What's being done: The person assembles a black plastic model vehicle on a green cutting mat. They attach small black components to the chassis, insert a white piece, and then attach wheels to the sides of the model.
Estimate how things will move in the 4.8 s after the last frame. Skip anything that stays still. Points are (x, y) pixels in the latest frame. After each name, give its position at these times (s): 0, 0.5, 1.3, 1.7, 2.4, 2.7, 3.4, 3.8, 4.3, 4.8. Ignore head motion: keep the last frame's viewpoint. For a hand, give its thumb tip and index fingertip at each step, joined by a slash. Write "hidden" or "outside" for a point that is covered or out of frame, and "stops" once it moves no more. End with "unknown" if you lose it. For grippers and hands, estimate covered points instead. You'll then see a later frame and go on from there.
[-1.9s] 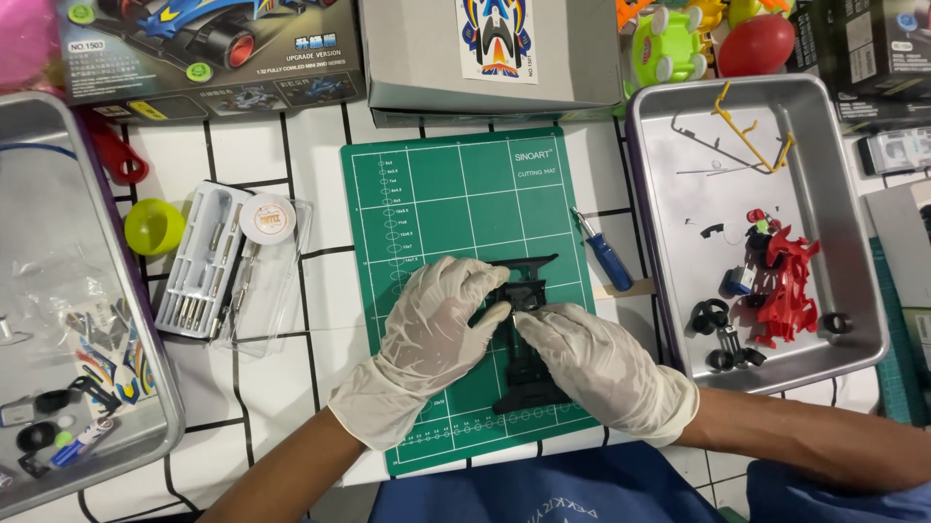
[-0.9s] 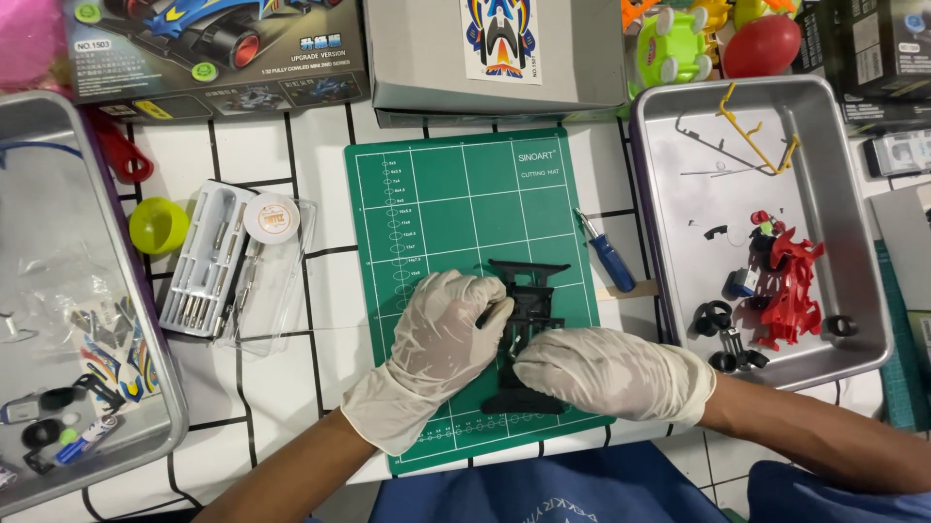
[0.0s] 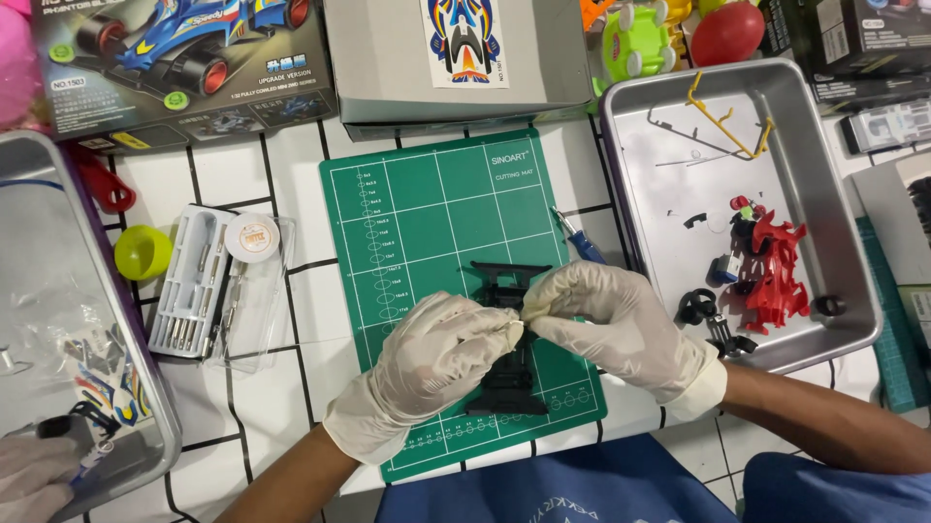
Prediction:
red plastic car body shell: (772, 272) (772, 272) (772, 272) (772, 272) (772, 272) (772, 272) (772, 272) (772, 272) (775, 279) (809, 249)
small L-shaped metal contact: (522, 321) (511, 302) (497, 311) (504, 306) (502, 308) (503, 302) stops
left hand: (500, 312)/(504, 301) (489, 317)/(491, 307) (488, 330)/(483, 312) (492, 324)/(483, 312) (483, 320)/(487, 312) (479, 320)/(483, 312) (479, 295)/(475, 271) (502, 416)/(501, 395) (492, 437)/(492, 423) (494, 447)/(486, 427)
right hand: (522, 324)/(523, 302) (520, 299)/(520, 297) (512, 304)/(506, 310) (558, 290)/(535, 299) (532, 325)/(517, 322) (533, 308)/(519, 305) (559, 399)/(555, 344) (665, 417)/(722, 428) (785, 349)/(802, 304) (809, 291)/(830, 230)

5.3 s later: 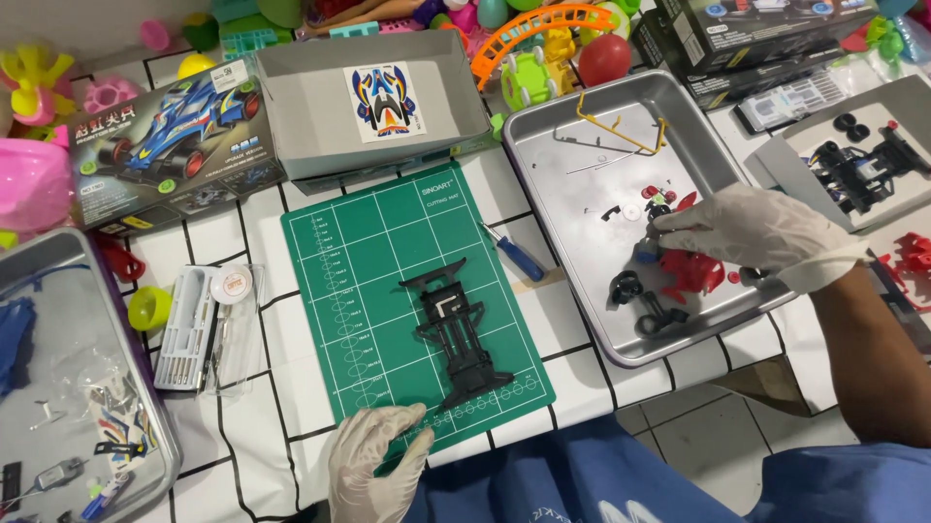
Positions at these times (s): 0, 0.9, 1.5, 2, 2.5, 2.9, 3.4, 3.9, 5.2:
black plastic model car chassis: (455, 333) (455, 333) (452, 331) (455, 331) (446, 328) (446, 327) (450, 330) (450, 330) (440, 346)
small L-shaped metal contact: (447, 304) (447, 304) (447, 304) (447, 304) (447, 304) (447, 304) (447, 304) (447, 304) (476, 336)
tiny silver metal clip: hidden hidden hidden (467, 354) (466, 348) (462, 344) (475, 355) (497, 390) (471, 401)
left hand: (431, 428)/(422, 405) (443, 422)/(431, 397) (459, 398)/(441, 371) (459, 356)/(456, 370) (458, 360)/(459, 349) (456, 367)/(456, 335) (476, 377)/(476, 357) (492, 420)/(509, 394) (427, 391)/(399, 330)
right hand: (672, 237)/(651, 231) (683, 202)/(679, 191) (487, 370)/(477, 348) (475, 370)/(473, 355) (475, 362)/(472, 350) (469, 357)/(466, 346) (476, 367)/(489, 366) (502, 401)/(503, 391) (488, 414)/(480, 406)

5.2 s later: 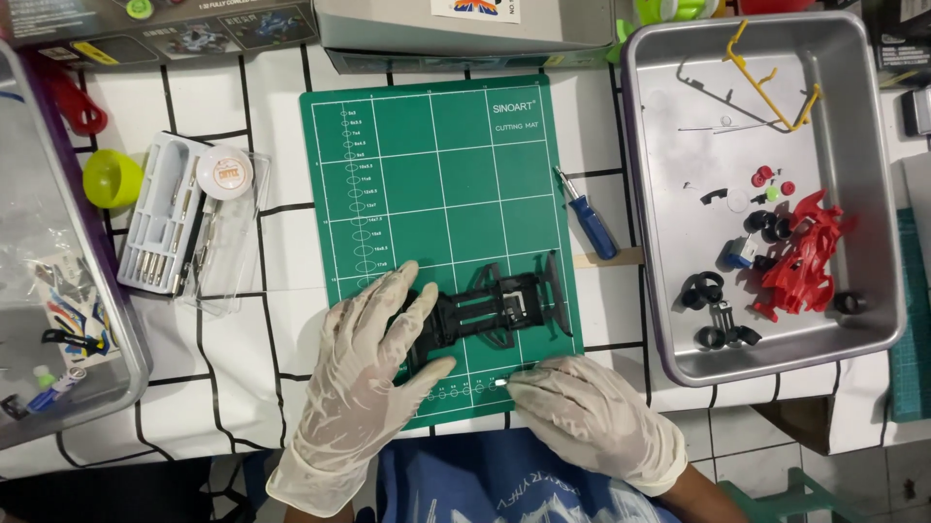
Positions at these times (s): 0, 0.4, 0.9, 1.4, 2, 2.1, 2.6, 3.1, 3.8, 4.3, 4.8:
tiny silver metal clip: (500, 382) (498, 370) (498, 370) (498, 370) (498, 370) (498, 370) (498, 386) (498, 402) hidden hidden hidden
left hand: (450, 358)/(437, 287) (445, 344)/(435, 285) (446, 341)/(436, 284) (445, 346)/(435, 288) (451, 357)/(431, 286) (451, 367)/(423, 286) (457, 404)/(410, 362) (502, 418)/(489, 383) (496, 458)/(476, 390) (419, 364)/(415, 355) (410, 356)/(424, 364)
right hand: (516, 400)/(511, 391) (503, 356)/(510, 318) (519, 346)/(522, 315) (545, 328)/(526, 313) (553, 343)/(552, 314) (539, 369)/(530, 352) (499, 405)/(488, 394) (492, 426)/(502, 414) (521, 449)/(502, 434) (462, 343)/(432, 337) (471, 332)/(441, 328)

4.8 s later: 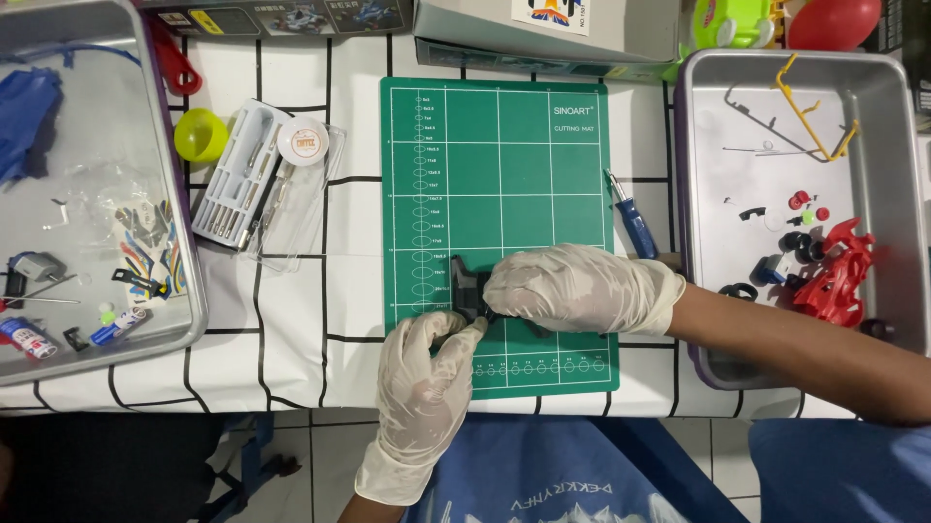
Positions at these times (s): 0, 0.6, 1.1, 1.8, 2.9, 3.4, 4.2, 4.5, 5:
left hand: (463, 321)/(477, 328) (456, 320)/(482, 318) (461, 320)/(480, 318) (482, 321)/(460, 325) (471, 325)/(457, 286) (487, 313)/(463, 311) (489, 307)/(501, 296) (485, 309)/(498, 290) (478, 307)/(489, 292)
right hand: (518, 308)/(491, 301) (523, 311)/(502, 297) (517, 288)/(491, 290) (515, 293)/(494, 299) (728, 298)/(675, 267) (904, 321)/(905, 288) (852, 245)/(851, 204) (829, 224)/(820, 201) (802, 232)/(796, 215)

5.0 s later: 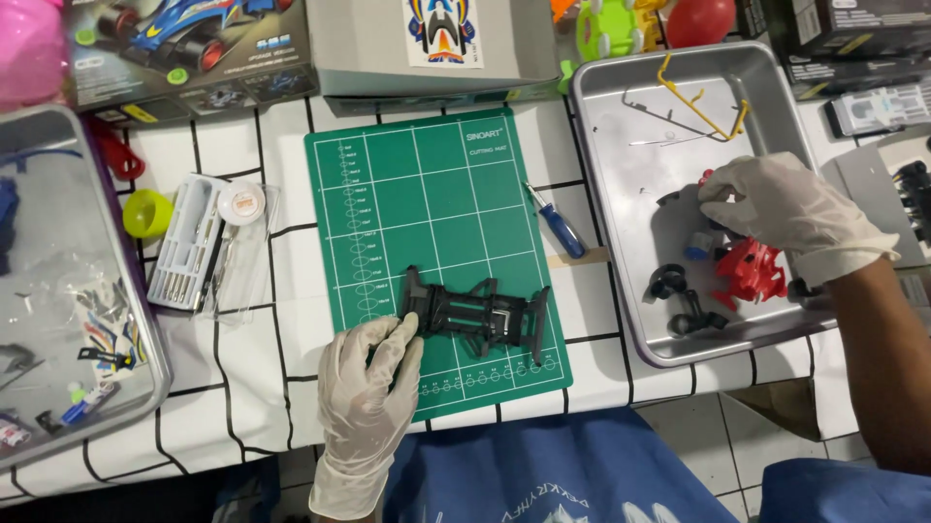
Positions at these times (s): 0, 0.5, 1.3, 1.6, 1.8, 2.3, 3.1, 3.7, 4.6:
small copper-colored metal piece: hidden hidden (503, 365) (496, 363) (495, 367) (492, 360) (465, 358) (455, 341) (424, 297)
left hand: (411, 330)/(413, 314) (464, 358)/(448, 340) (495, 374)/(480, 365) (492, 371)/(481, 359) (489, 372)/(479, 361) (478, 362)/(476, 357) (469, 365)/(450, 357) (448, 367)/(426, 344) (421, 332)/(379, 290)
right hand: (709, 210)/(704, 196) (687, 280)/(709, 235) (525, 366)/(533, 347) (504, 368)/(517, 346) (504, 370)/(518, 351) (504, 362)/(512, 338) (479, 364)/(491, 356) (476, 368)/(468, 353) (430, 296)/(432, 296)

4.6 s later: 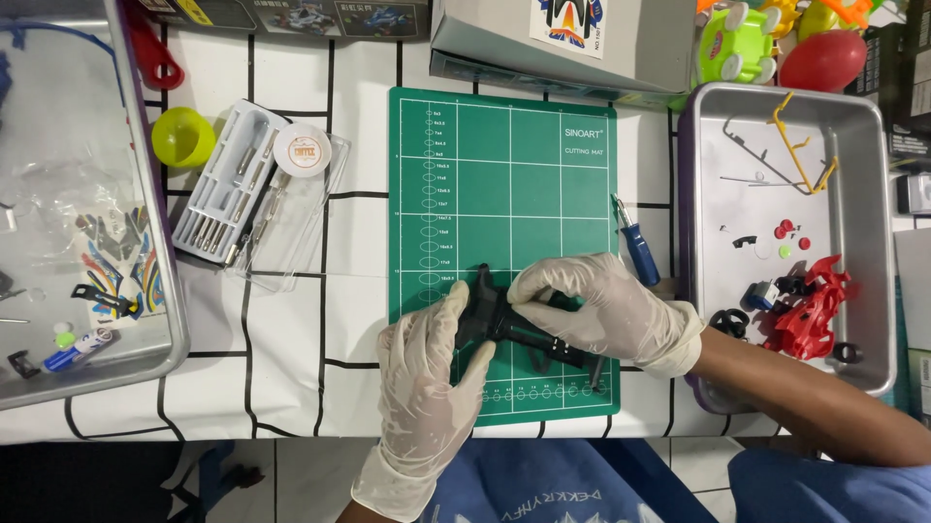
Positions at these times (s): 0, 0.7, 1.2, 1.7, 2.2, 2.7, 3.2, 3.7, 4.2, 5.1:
black plastic model car chassis: (532, 328) (529, 323) (532, 315) (546, 310) (554, 307) (558, 308) (563, 310) (558, 305) (553, 309) (548, 301)
small copper-colored metal piece: (509, 305) hidden hidden hidden hidden hidden hidden hidden hidden (579, 276)
left hand: (489, 338)/(462, 289) (502, 344)/(460, 285) (510, 343)/(463, 276) (526, 347)/(494, 276) (526, 337)/(498, 282) (524, 332)/(510, 280) (526, 327)/(522, 278) (525, 324)/(519, 278) (530, 323)/(520, 279) (525, 320)/(513, 277)
right hand: (515, 305)/(520, 306) (517, 309)/(502, 301) (522, 307)/(524, 318) (524, 308)/(536, 315) (541, 306)/(555, 314) (549, 310)/(567, 325) (550, 306)/(577, 324) (555, 307)/(586, 321) (546, 308)/(571, 328) (589, 279)/(600, 298)

